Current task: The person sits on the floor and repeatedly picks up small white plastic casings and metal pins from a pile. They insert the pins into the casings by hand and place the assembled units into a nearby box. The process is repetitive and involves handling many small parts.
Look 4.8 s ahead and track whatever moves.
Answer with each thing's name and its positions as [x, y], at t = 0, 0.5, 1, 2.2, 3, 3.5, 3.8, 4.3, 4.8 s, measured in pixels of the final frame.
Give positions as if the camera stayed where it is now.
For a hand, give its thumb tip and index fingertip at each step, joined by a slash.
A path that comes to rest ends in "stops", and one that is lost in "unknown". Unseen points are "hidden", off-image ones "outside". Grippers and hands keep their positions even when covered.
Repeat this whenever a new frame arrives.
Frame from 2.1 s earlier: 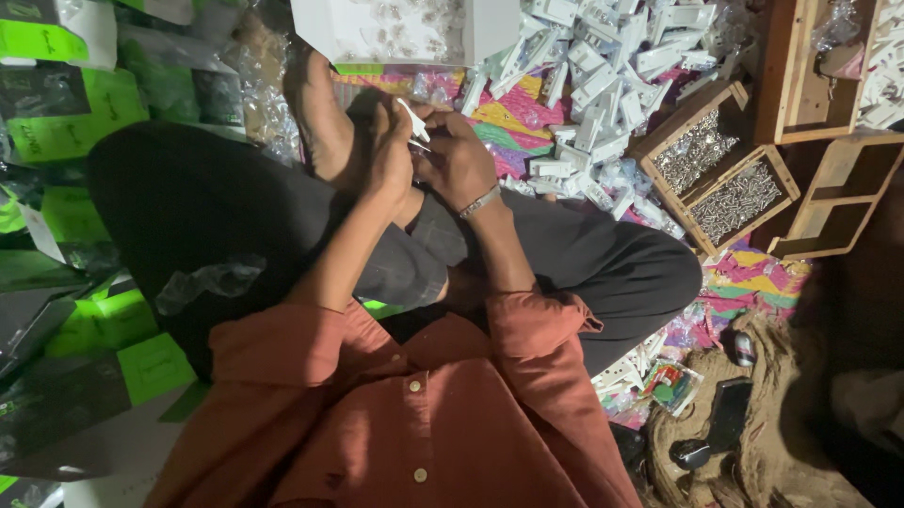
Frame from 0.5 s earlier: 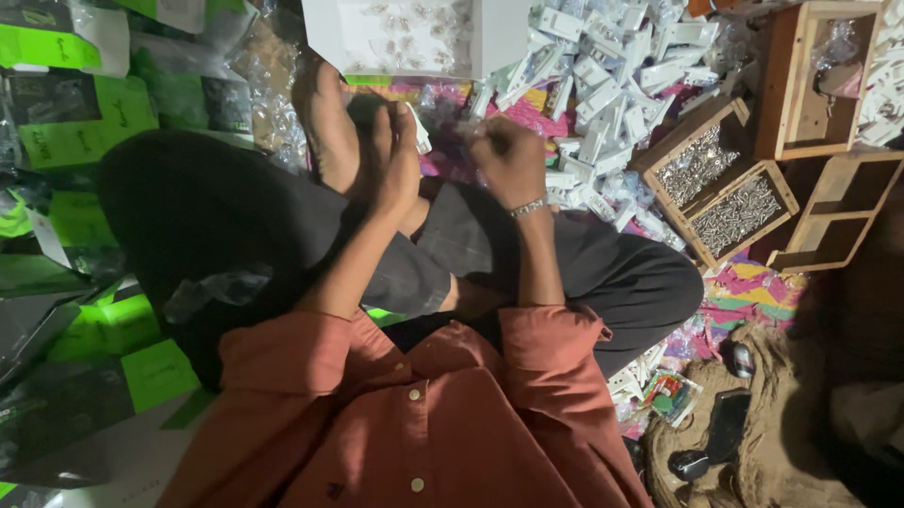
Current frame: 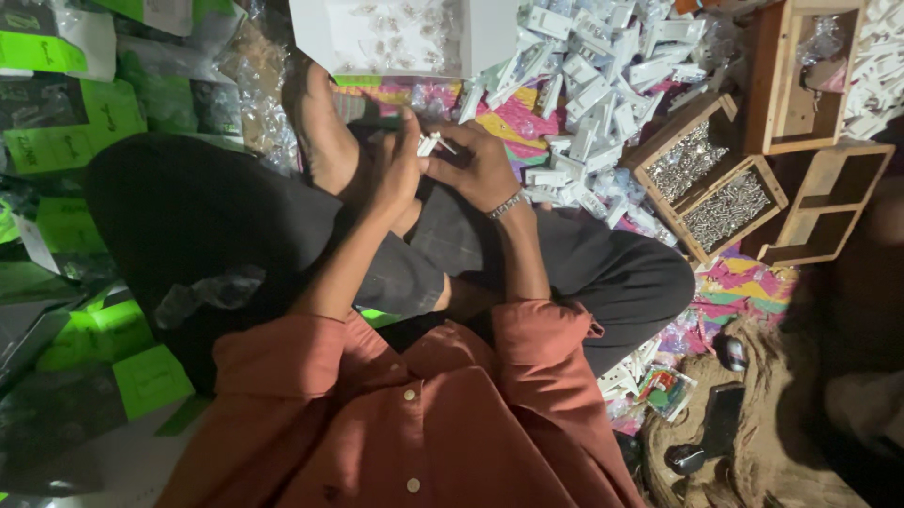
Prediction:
white plastic switch casing: hidden hidden hidden [413, 159] [410, 160] [418, 163] [424, 143] [404, 141] [428, 146]
small thin screwdriver: [446, 145] hidden hidden [434, 157] [439, 155] [448, 157] [477, 142] [525, 116] [461, 143]
left hand: [410, 117]/[429, 142] [426, 124]/[439, 143] [440, 151]/[433, 141] [390, 113]/[426, 140] [378, 114]/[424, 142] [403, 122]/[430, 151] [440, 135]/[435, 134] [391, 112]/[415, 124] [422, 126]/[433, 116]
right hand: [426, 164]/[436, 129] [738, 101]/[753, 103] [529, 132]/[548, 95] [442, 173]/[435, 152] [423, 167]/[426, 172] [424, 167]/[424, 171] [431, 158]/[434, 164] [502, 124]/[497, 125] [441, 155]/[444, 158]

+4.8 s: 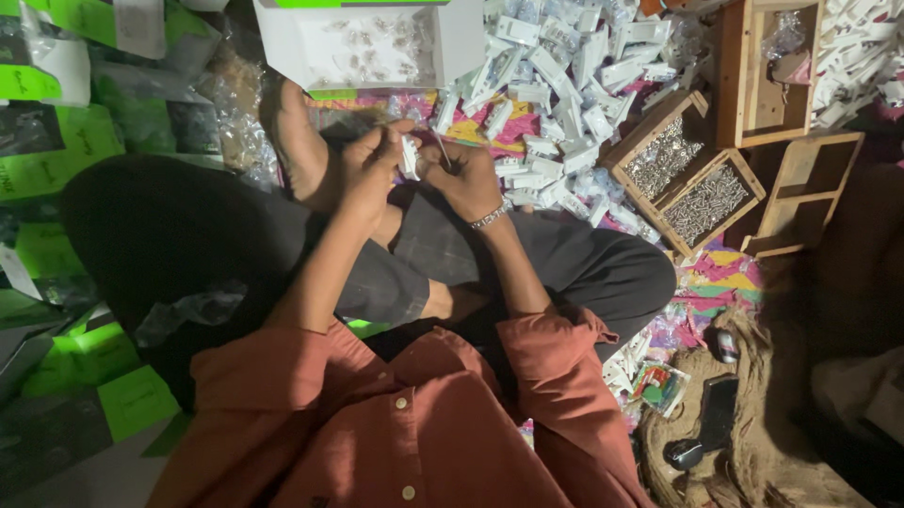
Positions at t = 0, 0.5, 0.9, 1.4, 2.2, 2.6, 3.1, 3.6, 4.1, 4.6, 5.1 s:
white plastic switch casing: [410, 155] [412, 154] [405, 153] [391, 145] [422, 147] [437, 169] [416, 151] [415, 152] [413, 145] [415, 147] [404, 152]
small thin screwdriver: [442, 151] hidden hidden hidden [447, 138] hidden hidden hidden hidden [448, 133] [468, 131]
left hand: [403, 137]/[414, 126] [416, 145]/[409, 119] [401, 142]/[406, 118] [389, 138]/[387, 116] [430, 157]/[428, 134] [440, 172]/[440, 158] [425, 157]/[425, 148] [420, 166]/[424, 162] [415, 159]/[410, 147] [410, 151]/[415, 147] [419, 165]/[407, 127]
right hand: [422, 163]/[426, 167] [435, 149]/[436, 141] [453, 152]/[450, 139] [456, 129]/[463, 112] [439, 142]/[441, 133] [474, 112]/[465, 121] [436, 138]/[443, 140] [448, 123]/[448, 126] [415, 138]/[413, 138] [432, 128]/[428, 123] [441, 127]/[444, 122]

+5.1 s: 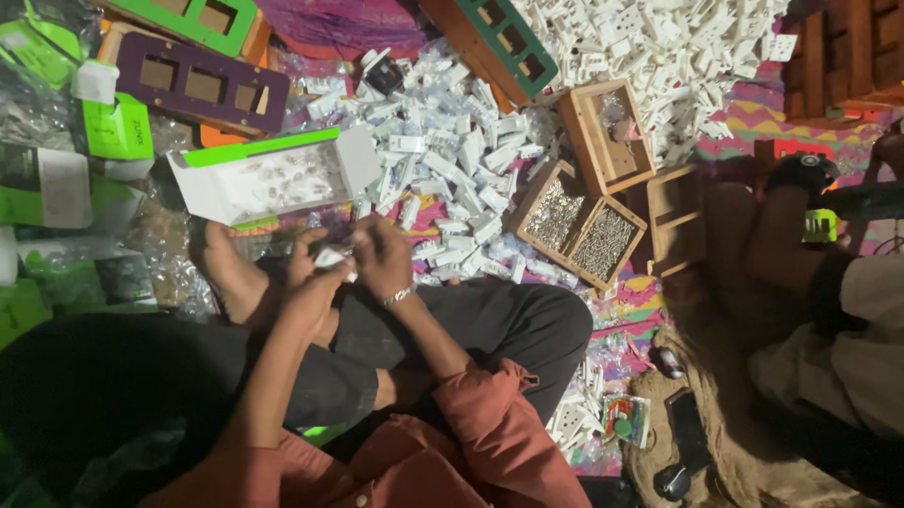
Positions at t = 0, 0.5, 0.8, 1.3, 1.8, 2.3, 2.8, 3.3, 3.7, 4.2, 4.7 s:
white plastic switch casing: [333, 258] [340, 257] [321, 257] [347, 272] hidden hidden hidden hidden hidden hidden hidden
white plastic switch casing: hidden hidden hidden hidden hidden [411, 194] [394, 203] [335, 277] stops
small thin screwdriver: [387, 228] [406, 223] hidden hidden hidden hidden hidden [338, 263] [341, 272] stops
left hand: [351, 266]/[334, 236] [333, 253]/[342, 238] [307, 242]/[316, 235] [329, 242]/[327, 221] [339, 247]/[348, 237] [349, 252]/[347, 241] [347, 251]/[351, 237] [312, 237]/[332, 232] [291, 234]/[326, 229] [297, 238]/[322, 234] [290, 237]/[327, 231]
right hand: [362, 230]/[364, 226] [395, 213]/[393, 215] [374, 234]/[379, 229] [350, 291]/[346, 261] [468, 184]/[497, 154] [415, 205]/[426, 192] [395, 221]/[398, 196] [344, 280]/[336, 257] [349, 281]/[342, 267] [350, 299]/[356, 293] [341, 284]/[344, 272]

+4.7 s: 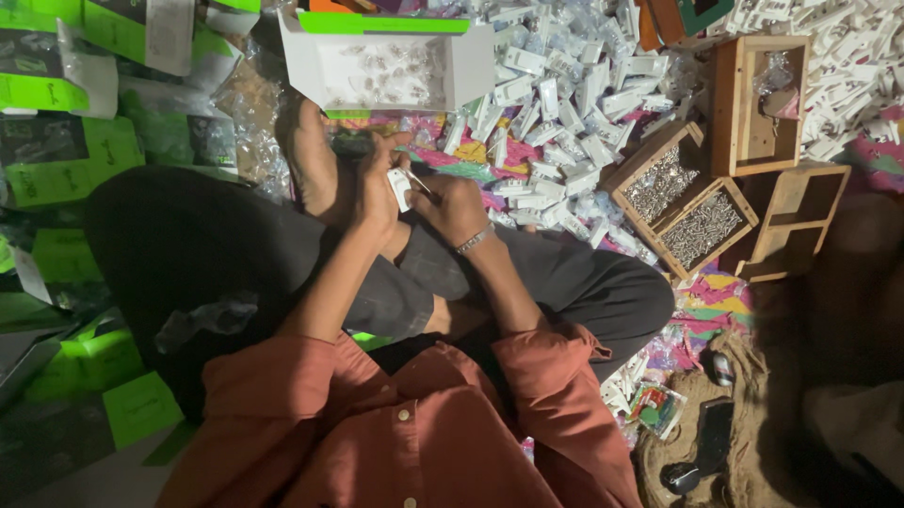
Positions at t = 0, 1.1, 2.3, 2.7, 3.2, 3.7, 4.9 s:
white plastic switch casing: [400, 188] [403, 188] [437, 162] [436, 160] [426, 158] [426, 159] [412, 167]
small thin screwdriver: [421, 185] [418, 194] [476, 150] [461, 157] [445, 160] [454, 158] hidden
left hand: [371, 137]/[408, 140] [381, 140]/[414, 146] [432, 172]/[428, 162] [425, 170]/[426, 150] [420, 170]/[418, 149] [418, 168]/[417, 154] [428, 168]/[423, 163]
right hand: [412, 198]/[417, 187] [408, 204]/[410, 190] [460, 155]/[460, 150] [436, 168]/[441, 147] [427, 173]/[429, 151] [431, 170]/[431, 152] [436, 162]/[429, 153]

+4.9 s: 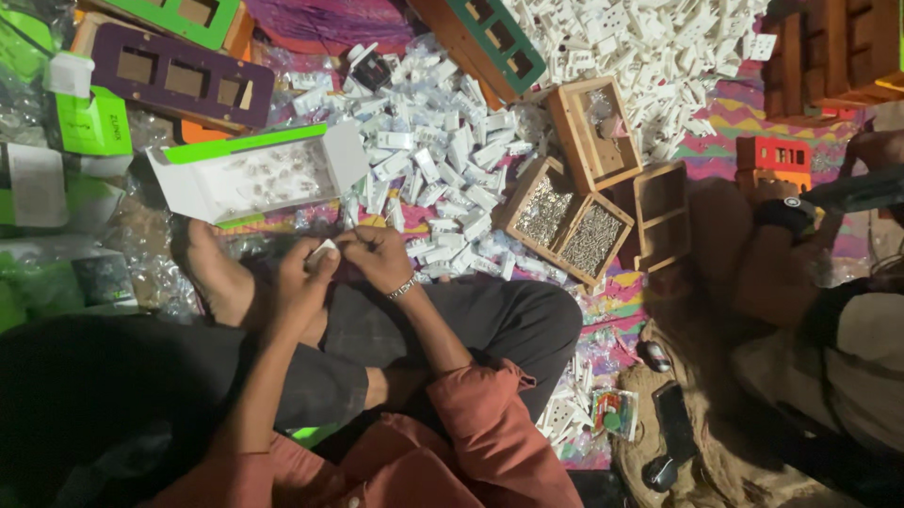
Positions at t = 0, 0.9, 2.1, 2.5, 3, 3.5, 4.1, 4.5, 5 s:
white plastic switch casing: hidden hidden hidden hidden hidden hidden hidden [349, 251] [325, 256]
small thin screwdriver: hidden [335, 254] hidden hidden [340, 242] hidden hidden hidden [349, 227]
left hand: [336, 251]/[333, 248] [313, 245]/[328, 251] [296, 243]/[326, 245] [298, 239]/[331, 243] [309, 242]/[332, 243] [310, 244]/[355, 254] [304, 245]/[304, 240] [330, 239]/[346, 232] [308, 236]/[322, 238]
right hand: [342, 244]/[334, 238] [342, 272]/[345, 270] [331, 281]/[331, 258] [332, 268]/[342, 259] [326, 262]/[334, 233] [463, 205]/[471, 182] [388, 224]/[395, 203] [361, 256]/[359, 241] [356, 241]/[350, 231]

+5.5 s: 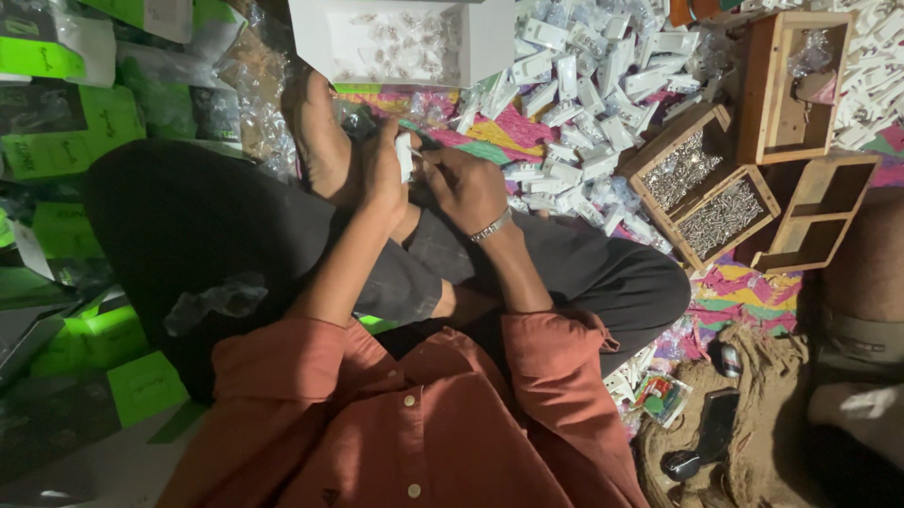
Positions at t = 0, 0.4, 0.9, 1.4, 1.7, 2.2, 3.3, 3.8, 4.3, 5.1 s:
small thin screwdriver: [421, 158] [430, 159] [441, 161] [433, 150] [427, 159] [426, 159] hidden [417, 164] [422, 163] [430, 162]
left hand: [390, 114]/[409, 136] [378, 110]/[397, 129] [391, 118]/[410, 142] [392, 121]/[415, 153] [387, 119]/[407, 149] [390, 125]/[409, 155] [369, 115]/[396, 132] [369, 115]/[399, 139] [356, 108]/[386, 133] [386, 127]/[402, 146]
right hand: [428, 167]/[428, 155] [427, 189]/[425, 182] [418, 169]/[430, 170] [420, 170]/[425, 168] [415, 176]/[426, 184] [420, 180]/[425, 186] [426, 205]/[416, 186] [420, 176]/[417, 161] [419, 205]/[420, 196] [415, 179]/[427, 180]

